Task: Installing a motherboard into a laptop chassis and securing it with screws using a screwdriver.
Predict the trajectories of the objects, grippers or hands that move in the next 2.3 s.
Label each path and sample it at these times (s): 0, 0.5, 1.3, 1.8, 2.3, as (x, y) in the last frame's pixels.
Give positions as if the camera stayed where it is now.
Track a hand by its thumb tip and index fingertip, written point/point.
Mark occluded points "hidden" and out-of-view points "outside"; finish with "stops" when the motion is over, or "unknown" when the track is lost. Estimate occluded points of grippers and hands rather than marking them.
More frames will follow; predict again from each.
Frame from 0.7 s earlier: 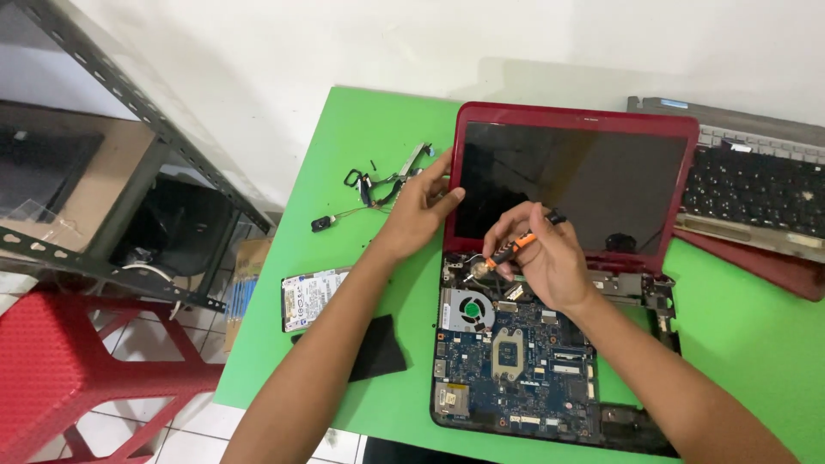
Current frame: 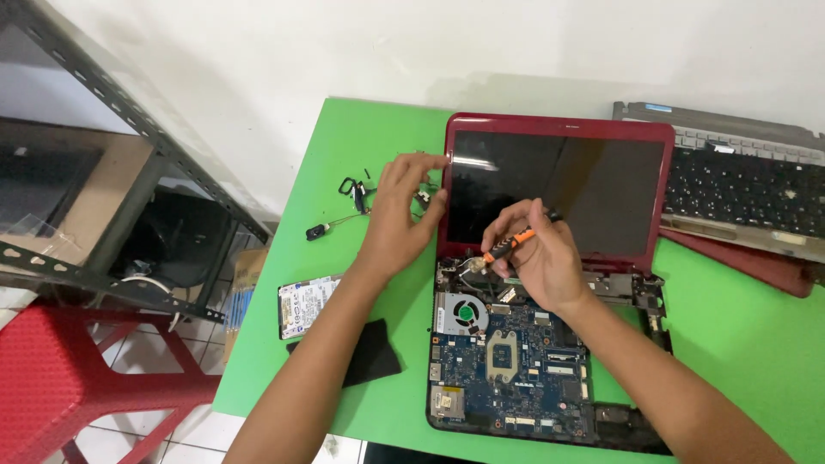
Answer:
orange and black screwdriver: (512, 241) (546, 217) (555, 224) stops
left hand: (443, 195)/(448, 161) (473, 240)/(475, 223) (476, 245)/(480, 247) (477, 243)/(479, 248) (485, 241)/(484, 243)
right hand: (538, 202)/(498, 224) (599, 179)/(550, 197) (612, 190)/(557, 211) (607, 189)/(555, 210) (597, 189)/(550, 212)

